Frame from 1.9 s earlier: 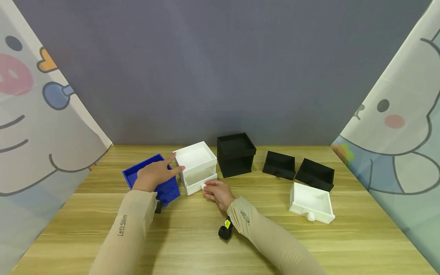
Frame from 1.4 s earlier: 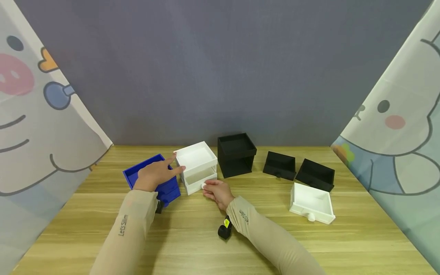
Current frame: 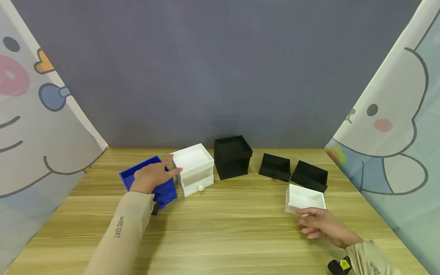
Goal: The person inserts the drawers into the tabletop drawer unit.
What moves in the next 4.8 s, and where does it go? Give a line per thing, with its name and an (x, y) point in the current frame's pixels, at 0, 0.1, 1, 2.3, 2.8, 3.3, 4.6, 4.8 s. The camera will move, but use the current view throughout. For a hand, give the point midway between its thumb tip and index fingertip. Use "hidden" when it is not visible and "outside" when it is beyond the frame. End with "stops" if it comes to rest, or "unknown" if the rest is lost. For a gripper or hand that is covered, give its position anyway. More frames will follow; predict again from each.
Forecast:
white drawer with knob: (305, 200) (305, 200) (306, 200) (309, 199) (298, 194) (268, 190) (207, 187) (206, 188)
right hand: (299, 222) (305, 224) (309, 224) (317, 217) (304, 215) (276, 212) (213, 205) (210, 204)

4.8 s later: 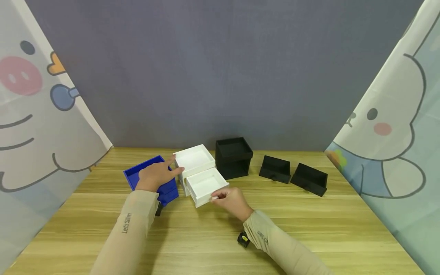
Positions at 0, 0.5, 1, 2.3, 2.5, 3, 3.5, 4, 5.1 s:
white drawer with knob: (206, 186) (203, 184) (203, 185) (202, 184) (202, 184) (202, 183) (202, 181) (200, 179) (199, 177)
right hand: (210, 203) (207, 201) (205, 201) (202, 202) (204, 201) (208, 198) (206, 195) (202, 190) (199, 182)

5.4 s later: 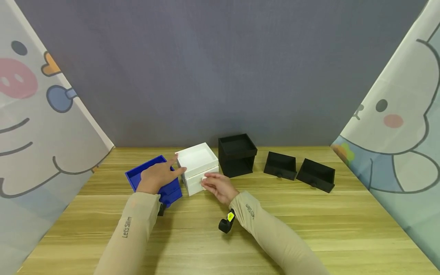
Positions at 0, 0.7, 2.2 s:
white drawer with knob: (201, 176) (202, 176) (211, 173)
left hand: (178, 162) (178, 162) (222, 142)
right hand: (201, 180) (207, 180) (285, 177)

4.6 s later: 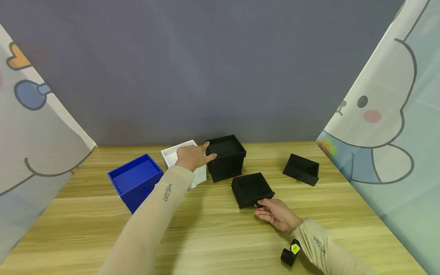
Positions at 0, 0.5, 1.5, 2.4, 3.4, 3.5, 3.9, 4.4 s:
black drawer with knob: (252, 189) (239, 188) (234, 182) (232, 181) (231, 178) stops
right hand: (258, 207) (245, 205) (238, 198) (236, 197) (235, 194) (236, 194) stops

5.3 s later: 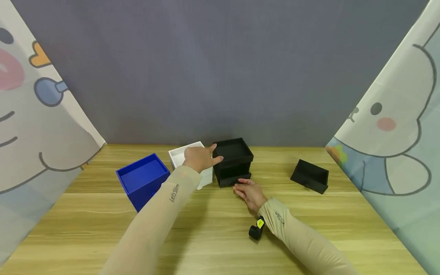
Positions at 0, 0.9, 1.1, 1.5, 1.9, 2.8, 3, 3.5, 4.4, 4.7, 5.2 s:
black drawer with knob: (310, 176) (310, 176) (310, 176) (310, 176) (310, 176) (309, 173) (309, 175) (311, 177) (286, 175) (278, 174) (262, 179)
right hand: (236, 186) (238, 182) (249, 186) (285, 187) (312, 189) (307, 188) (307, 189) (314, 184) (295, 185) (286, 187) (270, 194)

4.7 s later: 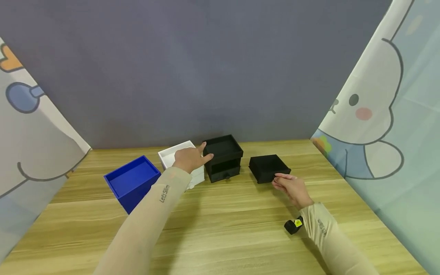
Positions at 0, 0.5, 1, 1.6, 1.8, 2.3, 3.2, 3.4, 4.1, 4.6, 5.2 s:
black drawer with knob: (269, 168) (254, 174) (241, 177) (235, 175) (234, 175) (233, 175) (231, 172) (231, 172) stops
right hand: (277, 180) (262, 188) (247, 191) (241, 189) (239, 189) (238, 189) (234, 186) (234, 185) (232, 184) (233, 182) (233, 179)

